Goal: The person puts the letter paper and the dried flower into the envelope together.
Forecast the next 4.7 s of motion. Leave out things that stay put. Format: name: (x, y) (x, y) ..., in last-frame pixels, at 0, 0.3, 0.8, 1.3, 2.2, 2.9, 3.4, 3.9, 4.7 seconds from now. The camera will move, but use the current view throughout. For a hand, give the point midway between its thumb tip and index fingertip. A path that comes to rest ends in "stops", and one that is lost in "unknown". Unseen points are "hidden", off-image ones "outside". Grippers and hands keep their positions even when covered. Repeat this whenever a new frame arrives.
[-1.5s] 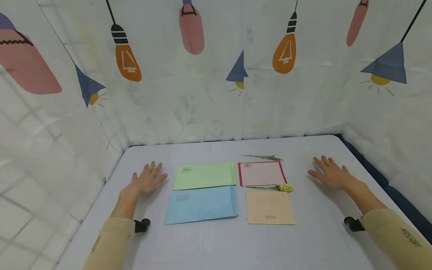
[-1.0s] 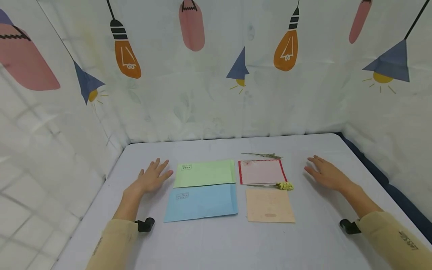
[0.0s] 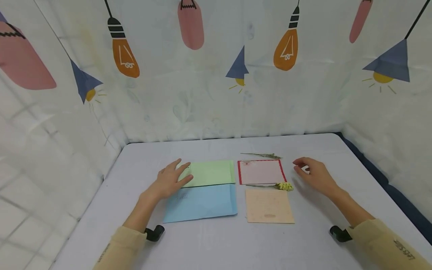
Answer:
left hand: (183, 171) (188, 174) (198, 181) (210, 191) (216, 205) (214, 207) (217, 206) (211, 205) (210, 207)
right hand: (290, 167) (282, 170) (266, 178) (252, 183) (227, 195) (223, 201) (224, 202) (223, 202) (243, 204)

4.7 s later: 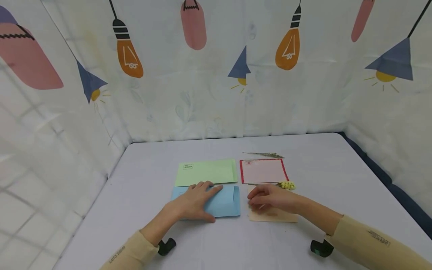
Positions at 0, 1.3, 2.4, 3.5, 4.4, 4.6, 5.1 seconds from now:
peach letter paper: (271, 209) (271, 209) (272, 205) (271, 202) (265, 192) (261, 194) (257, 198)
right hand: (245, 202) (280, 195) (281, 199) (280, 190) (277, 183) (273, 185) (269, 188)

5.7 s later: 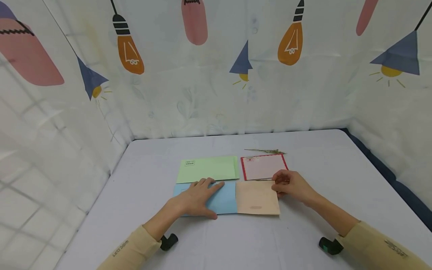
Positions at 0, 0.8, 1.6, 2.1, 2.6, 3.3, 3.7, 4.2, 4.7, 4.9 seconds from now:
peach letter paper: (257, 198) (251, 197) (247, 196) (244, 197) (241, 196) (239, 197) (237, 195) hidden hidden hidden
right hand: (268, 187) (258, 187) (250, 188) (245, 190) (241, 190) (235, 193) (234, 192) (233, 192) (254, 189) (268, 183)

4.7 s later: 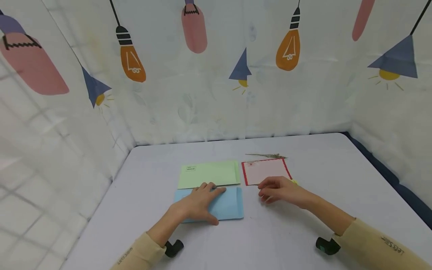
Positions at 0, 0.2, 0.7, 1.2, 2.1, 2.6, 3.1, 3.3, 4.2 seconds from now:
yellow dried flower: (294, 182) (294, 182) (294, 182) (294, 182) (282, 184) (282, 186) (283, 185) (283, 185) (268, 193)
right hand: (255, 193) (268, 187) (287, 179) (291, 180) (287, 186) (288, 187) (292, 186) (292, 186) (276, 191)

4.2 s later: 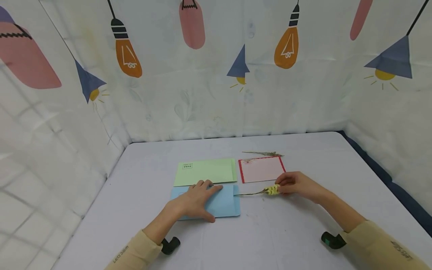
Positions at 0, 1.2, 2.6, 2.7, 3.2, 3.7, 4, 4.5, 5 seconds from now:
yellow dried flower: (267, 191) (250, 194) (240, 201) (239, 201) (237, 200) (237, 201) (235, 201) (234, 201) (232, 203)
right hand: (273, 189) (256, 193) (244, 199) (243, 199) (241, 200) (238, 201) (236, 201) (234, 202) (231, 202)

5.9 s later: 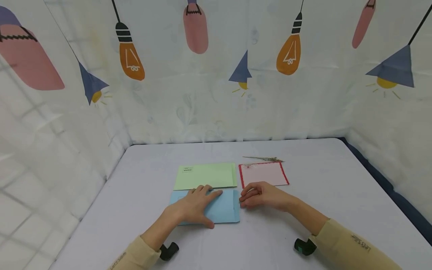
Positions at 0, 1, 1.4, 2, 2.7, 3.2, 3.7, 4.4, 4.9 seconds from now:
left hand: (212, 210) (213, 179) (212, 177) (213, 179) (212, 179) stops
right hand: (237, 202) (237, 175) (230, 172) (226, 173) (225, 173) (224, 174) (227, 174) (261, 166) (274, 167)

